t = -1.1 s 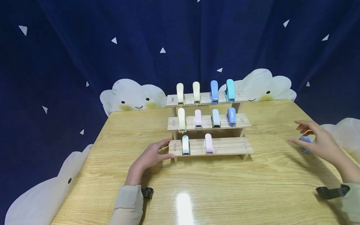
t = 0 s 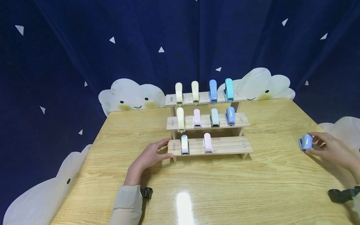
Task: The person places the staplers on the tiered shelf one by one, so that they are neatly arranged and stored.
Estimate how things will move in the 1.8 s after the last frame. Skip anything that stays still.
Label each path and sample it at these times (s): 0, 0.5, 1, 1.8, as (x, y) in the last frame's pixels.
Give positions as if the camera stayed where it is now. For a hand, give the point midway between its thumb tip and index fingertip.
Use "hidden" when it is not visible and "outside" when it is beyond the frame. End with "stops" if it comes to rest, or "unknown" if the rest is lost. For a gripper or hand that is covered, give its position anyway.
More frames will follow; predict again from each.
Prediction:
small blue stapler: (306, 142) (306, 142) (294, 137) (248, 139)
right hand: (308, 143) (307, 143) (297, 137) (253, 140)

